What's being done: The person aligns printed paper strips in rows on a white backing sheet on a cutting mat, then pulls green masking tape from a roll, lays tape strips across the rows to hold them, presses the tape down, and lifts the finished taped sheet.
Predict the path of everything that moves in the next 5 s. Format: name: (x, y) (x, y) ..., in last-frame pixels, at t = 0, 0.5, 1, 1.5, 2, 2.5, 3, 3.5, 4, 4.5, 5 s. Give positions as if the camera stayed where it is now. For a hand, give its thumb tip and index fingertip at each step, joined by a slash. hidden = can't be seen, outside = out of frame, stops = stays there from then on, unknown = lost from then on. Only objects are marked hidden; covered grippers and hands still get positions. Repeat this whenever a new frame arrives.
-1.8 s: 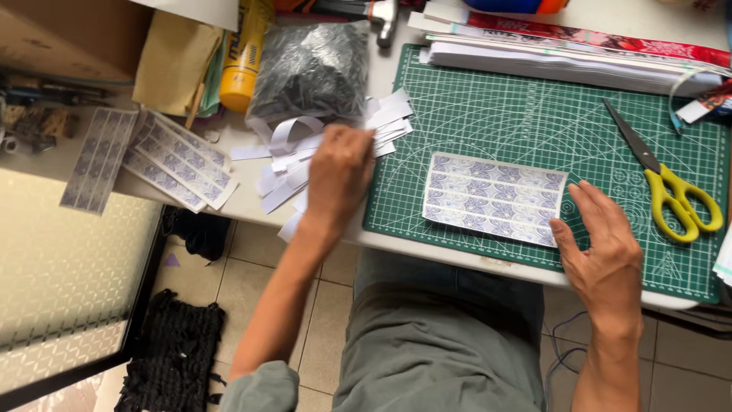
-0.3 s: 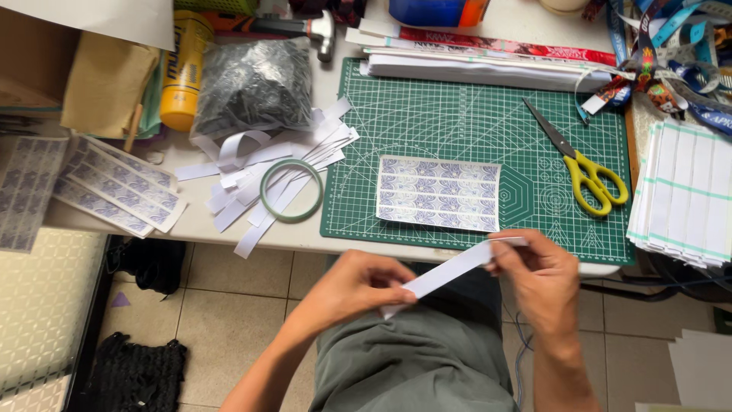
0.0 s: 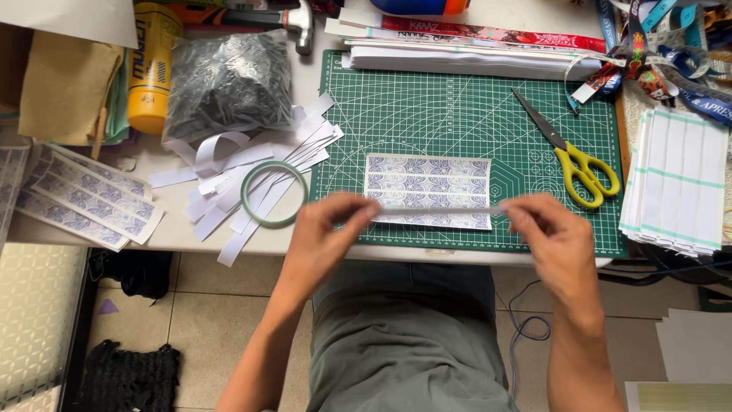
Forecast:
white ribbon strip: (437, 211) (427, 176) (434, 167) (436, 162) (432, 167) stops
left hand: (370, 213)/(376, 205) (367, 171)/(367, 168) (375, 163)/(369, 161) (399, 192)/(388, 161) (399, 200)/(386, 173) (395, 200)/(381, 173) (394, 203)/(382, 176) (395, 205)/(381, 179) (392, 204)/(380, 176) (402, 209)/(376, 176) (408, 203)/(372, 170)
right hand: (510, 213)/(505, 206) (486, 176)/(488, 168) (494, 174)/(498, 160) (482, 199)/(490, 174) (479, 200)/(487, 175) (478, 202)/(486, 178) (473, 202)/(483, 178) (472, 202)/(482, 179) (473, 204)/(483, 179) (474, 202)/(483, 181) (480, 189)/(486, 174)

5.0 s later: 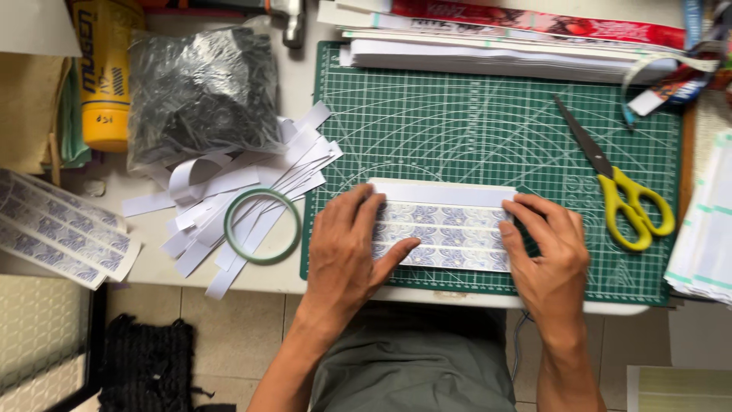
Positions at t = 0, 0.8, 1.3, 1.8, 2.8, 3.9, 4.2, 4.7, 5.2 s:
white ribbon strip: hidden hidden hidden (224, 169) (453, 324) (442, 219) stops
left hand: (416, 242)/(376, 198) (366, 224)/(352, 200) (276, 167)/(275, 168) (223, 181)/(227, 172) (379, 323)/(398, 294) (372, 220)/(372, 205) (373, 221)/(370, 207) (372, 228)/(368, 213) (372, 227)/(368, 212)
right hand: (501, 222)/(509, 204) (556, 215)/(557, 193) (569, 214)/(565, 196) (573, 216)/(569, 196) (516, 323)/(507, 316) (509, 225)/(517, 215) (509, 229)/(521, 213) (509, 237)/(554, 208) (517, 234)/(557, 206)

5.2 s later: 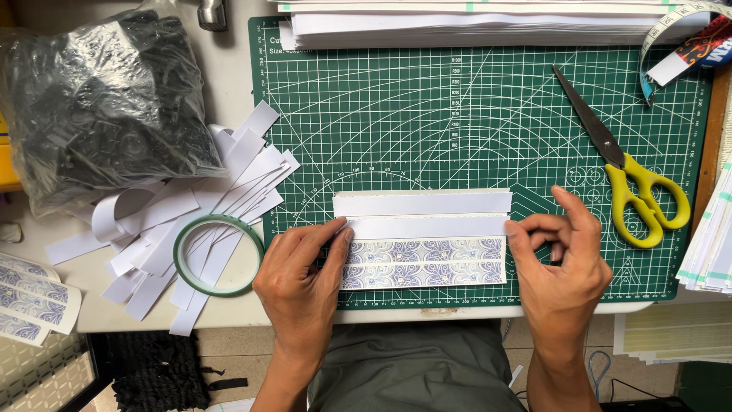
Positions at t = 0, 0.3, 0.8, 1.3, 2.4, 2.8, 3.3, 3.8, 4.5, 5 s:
white ribbon strip: hidden hidden hidden hidden hidden hidden (257, 169) (451, 396) (426, 253) (421, 255)
left hand: (347, 234)/(340, 218) (349, 235)/(343, 220) (348, 233)/(337, 211) (346, 229)/(333, 207) (342, 233)/(342, 218) (231, 182)/(214, 178) (246, 193)/(236, 189) outside/(434, 410) (344, 260)/(347, 244) (346, 259)/(338, 242)
right hand: (510, 222)/(556, 191) (509, 226)/(527, 209) (507, 224)/(526, 212) (508, 223)/(528, 211) (530, 202)/(542, 187) (533, 191)/(544, 177) (529, 196)/(541, 179) (462, 394)/(464, 368) (502, 248)/(512, 236) (494, 253)/(522, 232)

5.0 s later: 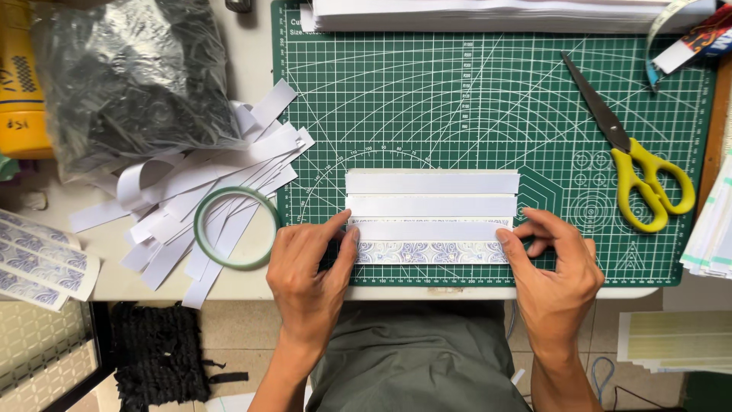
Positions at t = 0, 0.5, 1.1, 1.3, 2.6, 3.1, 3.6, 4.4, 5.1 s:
left hand: (354, 232)/(346, 214) (354, 238)/(343, 218) (353, 241)/(342, 224) (356, 238)/(345, 221) (357, 241)/(344, 223) (358, 239)/(345, 223) (358, 240)/(346, 224) (358, 240)/(345, 225) (307, 284)/(328, 280)
right hand: (499, 233)/(528, 211) (502, 237)/(543, 214) (507, 238)/(540, 221) (512, 236)/(543, 224) (511, 240)/(546, 220) (508, 238)/(539, 225) (509, 240)/(540, 227) (509, 241)/(542, 222) (546, 236)/(560, 227)

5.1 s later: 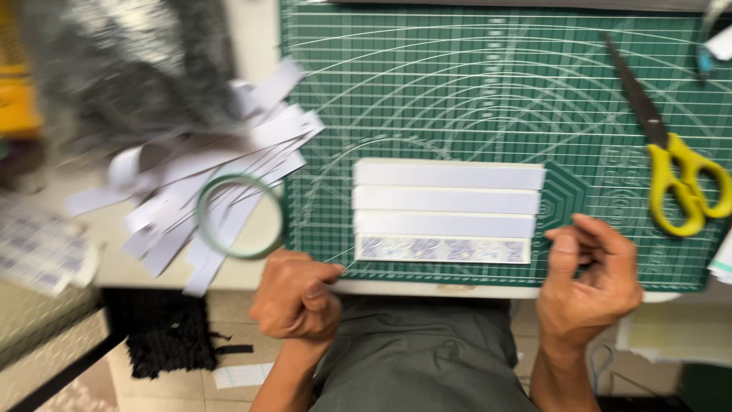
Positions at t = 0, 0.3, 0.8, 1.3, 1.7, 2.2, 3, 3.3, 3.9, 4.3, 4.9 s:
white ribbon strip: hidden hidden hidden (144, 141) (206, 143) (182, 142) (468, 397) (459, 351) (455, 258) (448, 252) (445, 254)
left hand: (313, 274)/(334, 267) (331, 283)/(347, 276) (208, 168)/(198, 160) (199, 132)/(190, 124) (200, 143)/(192, 132) (178, 131)/(174, 123) (456, 378)/(457, 378) (403, 346)/(401, 332) (377, 252)/(371, 239) (367, 255)/(364, 236) (365, 258)/(353, 237)
right hand: (564, 228)/(580, 219) (574, 216)/(582, 206) (592, 195)/(591, 182) (585, 204)/(594, 184) (575, 212)/(585, 195) (579, 202)/(582, 188) (476, 365)/(477, 347) (544, 320)/(549, 311) (533, 252)/(550, 248) (531, 255)/(547, 255) (527, 263)/(571, 246)

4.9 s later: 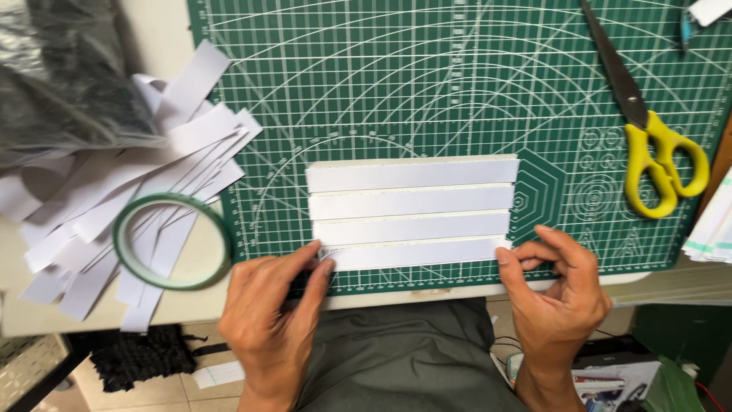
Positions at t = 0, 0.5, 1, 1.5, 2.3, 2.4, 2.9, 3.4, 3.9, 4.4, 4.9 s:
left hand: (330, 262)/(313, 242) (329, 265)/(312, 244) (327, 261)/(314, 236) (329, 259)/(311, 234) (325, 259)/(308, 235) (319, 266)/(305, 242) (336, 308)/(313, 266) (376, 333)/(339, 262) (377, 338)/(342, 257) stops
right hand: (500, 247)/(543, 228) (499, 248)/(545, 229) (505, 243)/(550, 222) (505, 241)/(546, 227) (504, 239)/(545, 222) (519, 242)/(557, 227) (524, 257)/(532, 245) (486, 264)/(491, 245) stops

